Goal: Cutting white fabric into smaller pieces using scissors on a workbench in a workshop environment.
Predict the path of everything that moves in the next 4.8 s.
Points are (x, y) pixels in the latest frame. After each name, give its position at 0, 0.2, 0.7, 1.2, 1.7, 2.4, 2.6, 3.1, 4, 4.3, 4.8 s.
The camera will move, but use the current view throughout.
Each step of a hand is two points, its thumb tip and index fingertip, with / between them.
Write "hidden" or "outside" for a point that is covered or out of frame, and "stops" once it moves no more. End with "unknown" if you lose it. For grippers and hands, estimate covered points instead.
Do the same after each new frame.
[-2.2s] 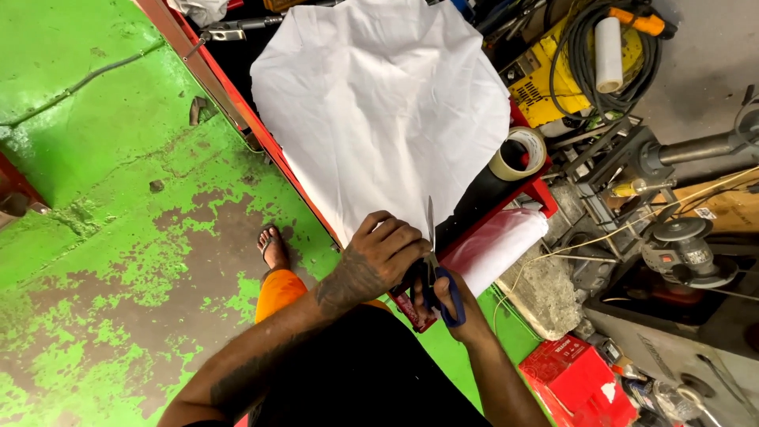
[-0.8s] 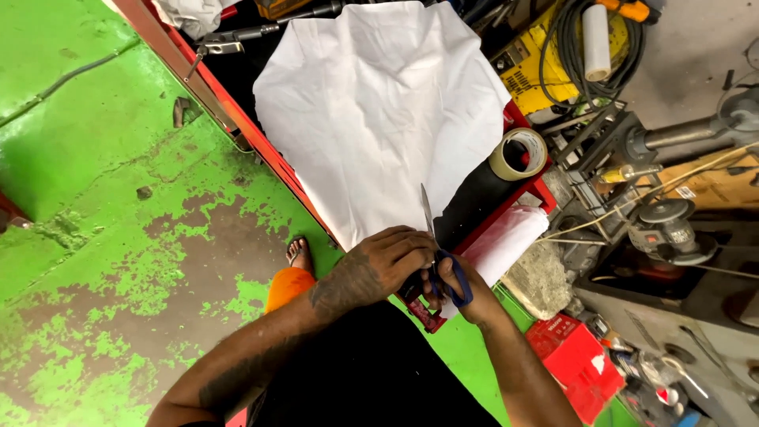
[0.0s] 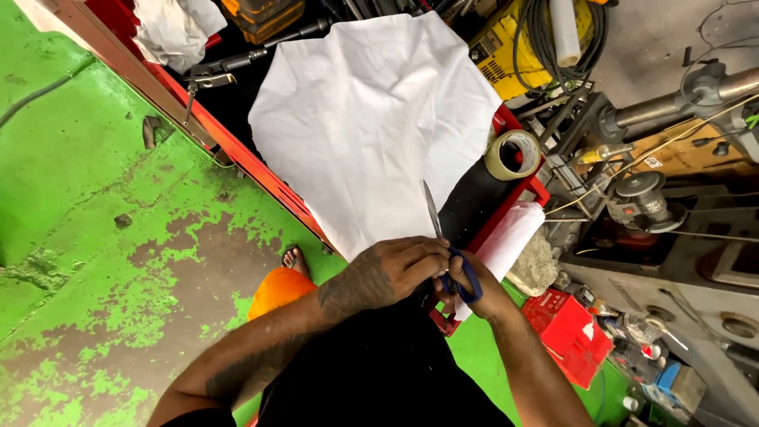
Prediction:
blue-handled scissors: (444, 246) (448, 237) (446, 225) (439, 214) (431, 207) (422, 184) (421, 177) (414, 166) (410, 150) (404, 139) (395, 126)
left hand: (446, 265)/(453, 264) (449, 266)/(455, 265) (455, 272)/(457, 272) (455, 267)/(455, 269) (457, 269)/(457, 270) (458, 275)/(455, 275) (450, 279)/(456, 277) (448, 279)/(453, 278) (448, 286)/(455, 285) stops
right hand: (446, 252)/(432, 278) (461, 236)/(444, 272) (465, 228)/(455, 267) (447, 209)/(439, 249) (442, 207)/(437, 242) (422, 180)/(426, 217) (426, 176)/(424, 210) (412, 161)/(421, 201) (412, 145)/(379, 165) (400, 135)/(413, 173) (391, 127)/(395, 160)

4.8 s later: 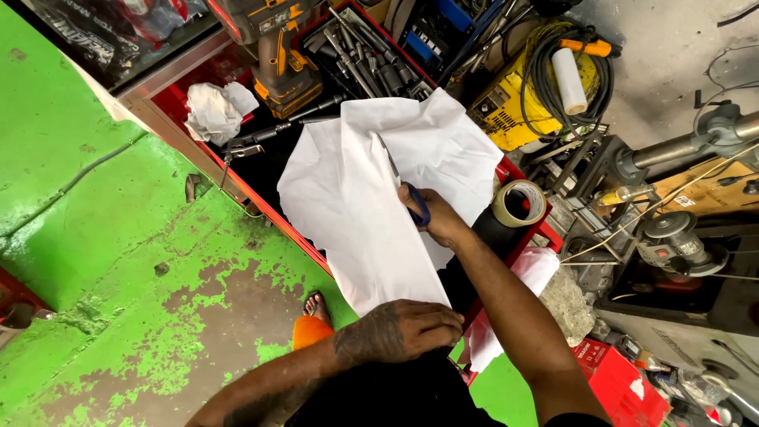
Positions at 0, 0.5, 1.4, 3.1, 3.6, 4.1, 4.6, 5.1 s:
blue-handled scissors: (403, 185) (401, 173) (388, 142) (408, 197) (579, 125) (476, 93) (451, 271) (421, 289)
large white fabric: (382, 190) (380, 191) (379, 189) (400, 100) stops
medium white fabric piece: hidden hidden hidden (373, 156) (367, 218) (376, 194) (384, 181) (383, 180)
left hand: (451, 336)/(459, 335) (449, 342)/(456, 343) (435, 329)/(451, 338) (444, 73)/(433, 75) (141, 142)/(129, 127) (214, 209)/(212, 198) (362, 249)/(363, 250) (355, 247)/(359, 247)
right hand: (399, 186)/(404, 215) (399, 173)/(400, 202) (389, 135)/(397, 167) (381, 210)/(394, 204) (526, 139)/(543, 125) (456, 111)/(470, 103) (449, 288)/(450, 294) (422, 293)/(422, 320)

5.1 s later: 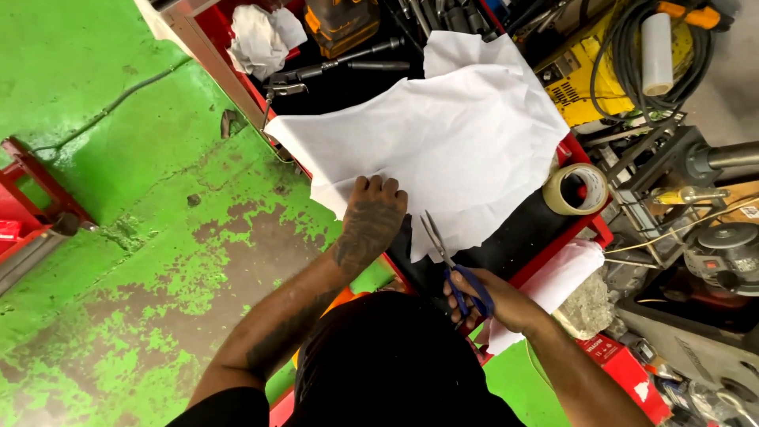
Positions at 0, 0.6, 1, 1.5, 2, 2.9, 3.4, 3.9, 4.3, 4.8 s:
blue-handled scissors: (451, 266) (439, 245) (439, 240) (438, 241) (439, 239) (443, 228) (444, 214) (442, 206) (433, 197) (424, 184)
medium white fabric piece: (427, 142) (422, 145) (424, 145) (426, 145) (429, 151) (434, 155) (439, 156) (440, 158) (441, 157) (445, 153)
left hand: (386, 211)/(390, 211) (413, 192)/(406, 204) (418, 198)/(415, 206) (420, 199)/(418, 205) (434, 220)/(428, 224) (439, 236)/(436, 235) (445, 247)/(441, 247) (447, 249)/(442, 250) (447, 254)/(439, 254) (450, 257)/(442, 259)
right hand: (452, 271)/(446, 297) (440, 246)/(430, 274) (439, 243)/(433, 270) (437, 249)/(437, 273) (441, 244)/(438, 268) (443, 223)/(435, 253) (442, 211)/(438, 243) (431, 202)/(434, 232) (431, 197)/(432, 227) (420, 180)/(423, 212)

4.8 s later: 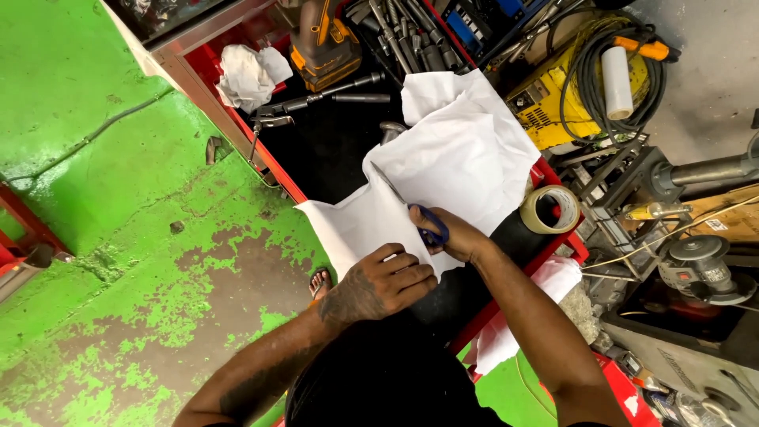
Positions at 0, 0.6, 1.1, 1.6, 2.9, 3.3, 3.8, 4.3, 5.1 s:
blue-handled scissors: (410, 208) (402, 190) (416, 164) (573, 262) (562, 378) (606, 370) (617, 348) (589, 304) (665, 387)
medium white fabric piece: (429, 178) (441, 167) (459, 171) (459, 171) (459, 171) (459, 171) (462, 173) (519, 186) (733, 366)
small white fabric piece: hidden (359, 232) (426, 269) (666, 312) (658, 356) (674, 344) (685, 339) stops
left hand: (438, 279)/(430, 280) (446, 291)/(438, 291) (433, 278)/(431, 276) (525, 191)/(535, 187) (554, 320)/(558, 313) (507, 357)/(510, 322) (456, 256)/(460, 239) (490, 191)/(484, 196) (601, 313)/(626, 288)
right hand: (407, 205)/(411, 235) (397, 182)/(400, 212) (428, 178)/(400, 192) (515, 290)/(520, 265) (542, 354)/(537, 364) (580, 339)/(587, 354) (582, 327)/(590, 337) (545, 288)/(568, 290) (614, 355)/(615, 363)

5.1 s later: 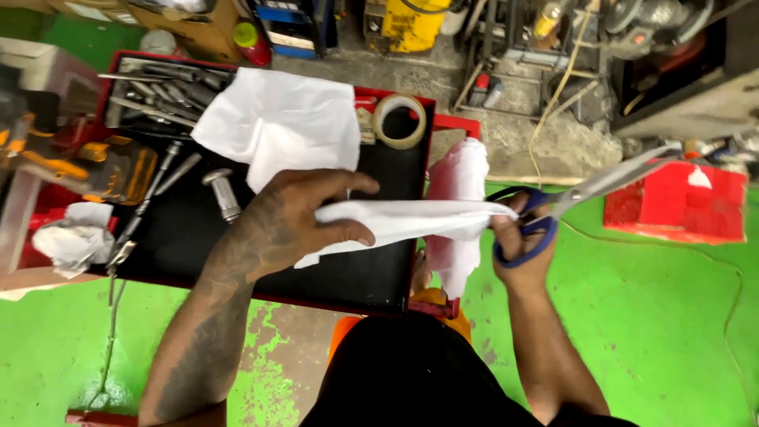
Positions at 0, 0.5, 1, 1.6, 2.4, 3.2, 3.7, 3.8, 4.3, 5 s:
blue-handled scissors: (561, 204) (606, 204) (538, 175) (556, 186) (328, 136) (281, 177) (416, 112) (427, 132) (226, 68) (372, 264)
large white fabric: (285, 125) (285, 125) (285, 125) (281, 141) (178, 306) (249, 256) (246, 314) (244, 321) (237, 229) (229, 209)
medium white fabric piece: (403, 219) (485, 243) (462, 201) (432, 209) stops
left hand: (371, 225)/(373, 187) (447, 206)/(457, 182) (446, 248)/(451, 242) (322, 235)/(308, 213) outside (257, 241)/(224, 230) (119, 344)/(155, 335) (149, 361)/(158, 343) (159, 276)/(158, 266) (304, 269)/(297, 262)
right hand: (501, 212)/(513, 215) (550, 203)/(564, 213) (517, 159)/(529, 168) (511, 192)/(519, 189) (308, 173)/(311, 152) (288, 227)/(280, 195) (400, 182)/(402, 151) (409, 196)/(404, 167) (243, 108)/(247, 91) (373, 272)/(381, 285)

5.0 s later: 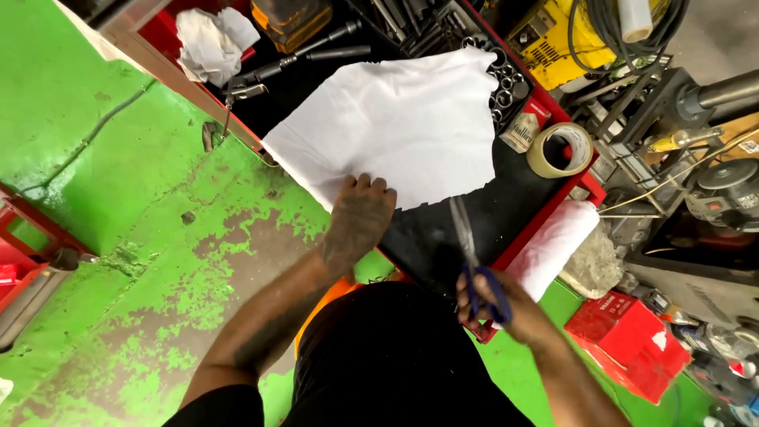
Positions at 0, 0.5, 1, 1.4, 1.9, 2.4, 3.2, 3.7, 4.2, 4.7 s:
blue-handled scissors: (472, 263) (426, 252) (420, 237) (419, 234) (420, 229) (425, 221) (428, 210) (427, 209) (424, 203) (415, 188)
large white fabric: (391, 130) (390, 131) (384, 136) (390, 132) (402, 132) (404, 136) (405, 139) (405, 140) (411, 147) (409, 152)
left hand: (379, 221)/(379, 211) (398, 193)/(397, 197) (400, 196)/(394, 200) (399, 199)/(394, 201) (410, 204)/(401, 210) (421, 221)/(416, 220) (435, 242)/(432, 237) (434, 245)/(437, 240) (438, 258)/(440, 251) (438, 273)/(442, 265)
right hand: (477, 273)/(460, 285) (426, 256)/(418, 280) (418, 239)/(408, 266) (412, 239)/(409, 267) (420, 232)/(409, 262) (432, 220)/(414, 251) (434, 210)/(431, 244) (433, 210)/(432, 244) (431, 203)/(429, 232) (422, 188)/(426, 219)

